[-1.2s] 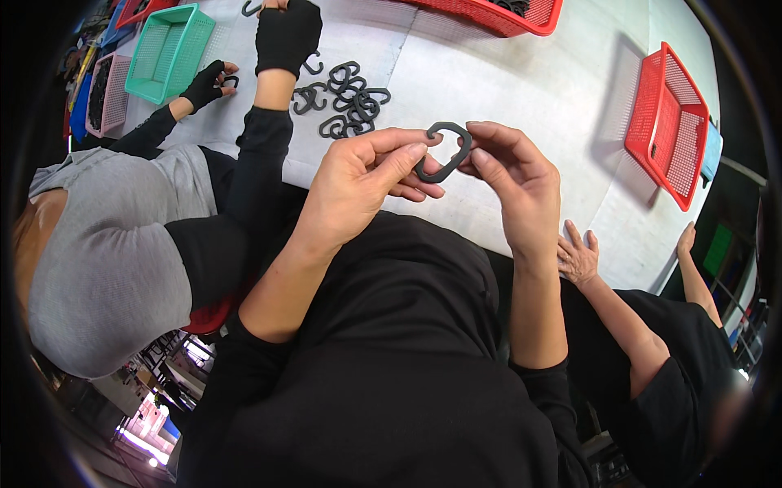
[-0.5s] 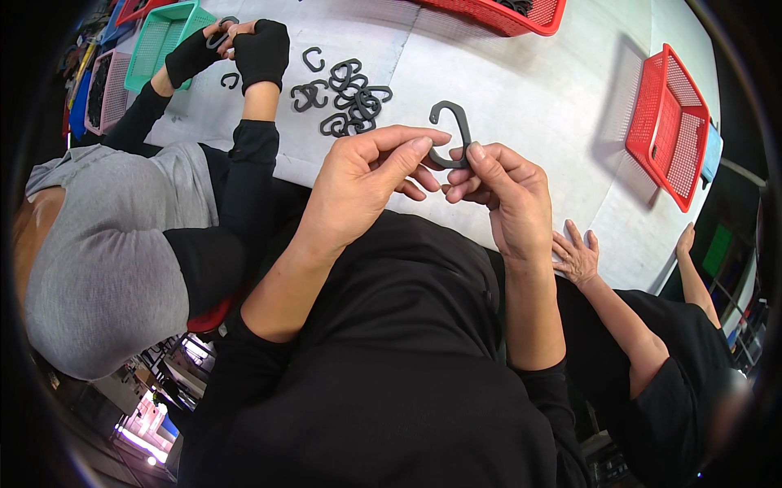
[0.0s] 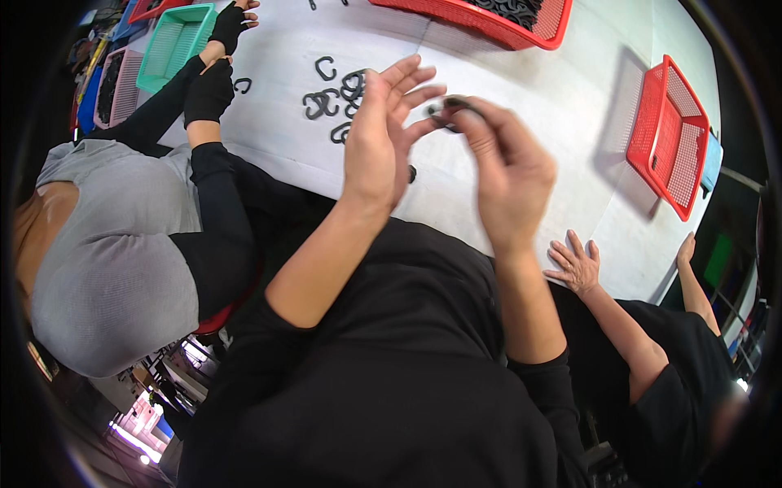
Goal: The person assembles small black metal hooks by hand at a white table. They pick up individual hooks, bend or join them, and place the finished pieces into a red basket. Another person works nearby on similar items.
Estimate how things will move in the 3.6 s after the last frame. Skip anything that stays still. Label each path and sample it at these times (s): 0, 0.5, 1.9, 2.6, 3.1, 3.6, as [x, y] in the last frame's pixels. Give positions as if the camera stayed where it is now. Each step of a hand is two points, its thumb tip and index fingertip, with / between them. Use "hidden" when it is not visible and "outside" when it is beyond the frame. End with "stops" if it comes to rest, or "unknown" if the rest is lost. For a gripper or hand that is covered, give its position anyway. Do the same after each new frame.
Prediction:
black C-shaped hook: [457, 115] [428, 147] hidden hidden hidden hidden
black C-shaped hook: hidden hidden [404, 114] [443, 146] stops
black C-shaped hook: hidden hidden [411, 100] [437, 103] stops
left hand: [376, 76]/[422, 68] [336, 65]/[393, 46] [401, 111]/[393, 105] [422, 119]/[434, 115] [428, 119]/[444, 122] [438, 133]/[443, 155]
right hand: [447, 129]/[447, 109] [445, 140]/[427, 134] [478, 102]/[479, 88] [479, 134]/[457, 139] [476, 140]/[466, 132] [470, 78]/[457, 92]

